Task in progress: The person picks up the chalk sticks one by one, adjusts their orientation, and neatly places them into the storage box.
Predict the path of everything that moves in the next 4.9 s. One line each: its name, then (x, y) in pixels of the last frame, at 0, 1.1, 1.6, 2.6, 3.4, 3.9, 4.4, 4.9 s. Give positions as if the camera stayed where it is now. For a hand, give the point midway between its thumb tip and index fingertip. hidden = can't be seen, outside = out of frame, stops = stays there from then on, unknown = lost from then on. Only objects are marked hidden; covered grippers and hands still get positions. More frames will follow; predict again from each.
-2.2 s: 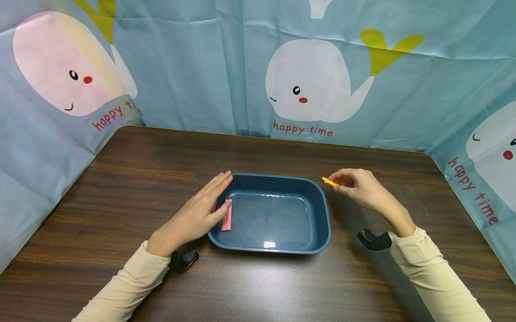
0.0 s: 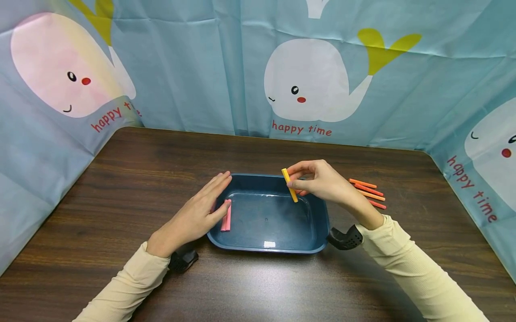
yellow chalk stick: (289, 185) (266, 190) (256, 196) (243, 209) (237, 213) stops
right hand: (282, 180) (257, 186) (248, 192) (235, 204) (230, 207) (232, 202) (243, 195) (254, 190)

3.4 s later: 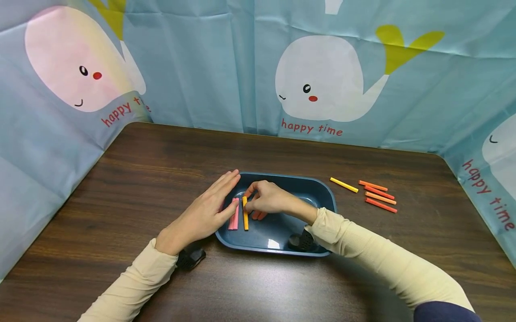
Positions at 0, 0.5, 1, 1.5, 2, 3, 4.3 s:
right hand: (238, 206) (240, 201) (252, 194) (264, 189) (284, 185) (321, 172) (335, 183)

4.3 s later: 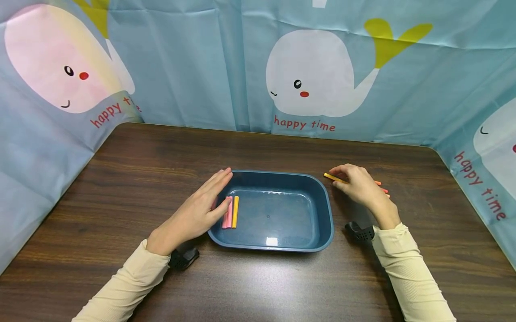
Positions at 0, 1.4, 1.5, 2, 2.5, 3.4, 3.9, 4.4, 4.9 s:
yellow chalk stick: (337, 180) (336, 179) (336, 179) (336, 178) (333, 178) (314, 184) (300, 189) (285, 195) (271, 197)
right hand: (329, 179) (328, 178) (329, 177) (329, 175) (326, 175) (306, 180) (292, 184) (276, 190) (262, 192)

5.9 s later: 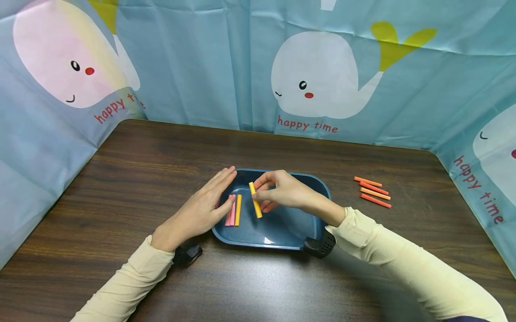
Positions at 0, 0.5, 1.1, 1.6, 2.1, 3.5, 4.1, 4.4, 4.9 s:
yellow chalk stick: (256, 199) (251, 200) (247, 206) (242, 211) stops
right hand: (247, 195) (242, 196) (240, 201) (241, 202) (242, 200) (278, 181) (301, 181) (309, 182) (325, 183)

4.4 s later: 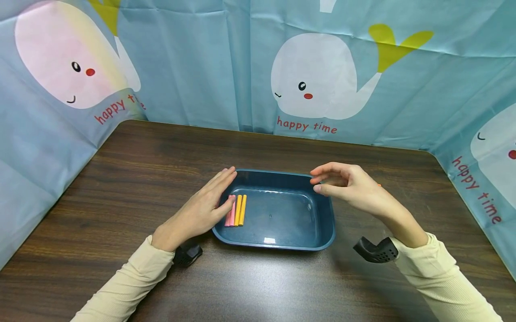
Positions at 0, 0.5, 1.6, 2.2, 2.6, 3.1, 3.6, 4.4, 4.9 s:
red-orange chalk stick: (374, 201) (374, 201) (374, 201) (374, 201) (374, 201) (373, 200) (371, 201) (360, 201) (354, 198)
right hand: (308, 182) (324, 183) (357, 191) (366, 197) (367, 200) (365, 202) (364, 201) (355, 201) (348, 198)

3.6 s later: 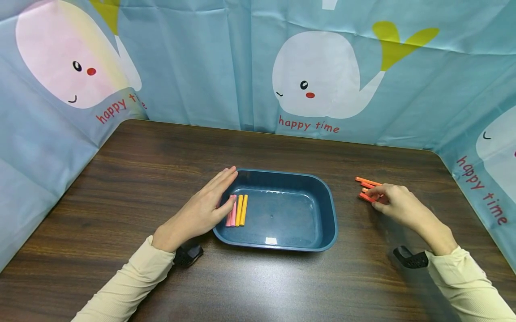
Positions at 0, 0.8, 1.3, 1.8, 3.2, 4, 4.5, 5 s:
red-orange chalk stick: (374, 201) (363, 201) (357, 199) (354, 195) (329, 192) (302, 196) (291, 199) (276, 202)
right hand: (367, 201) (358, 201) (351, 198) (346, 192) (321, 188) (295, 190) (283, 193) (269, 196)

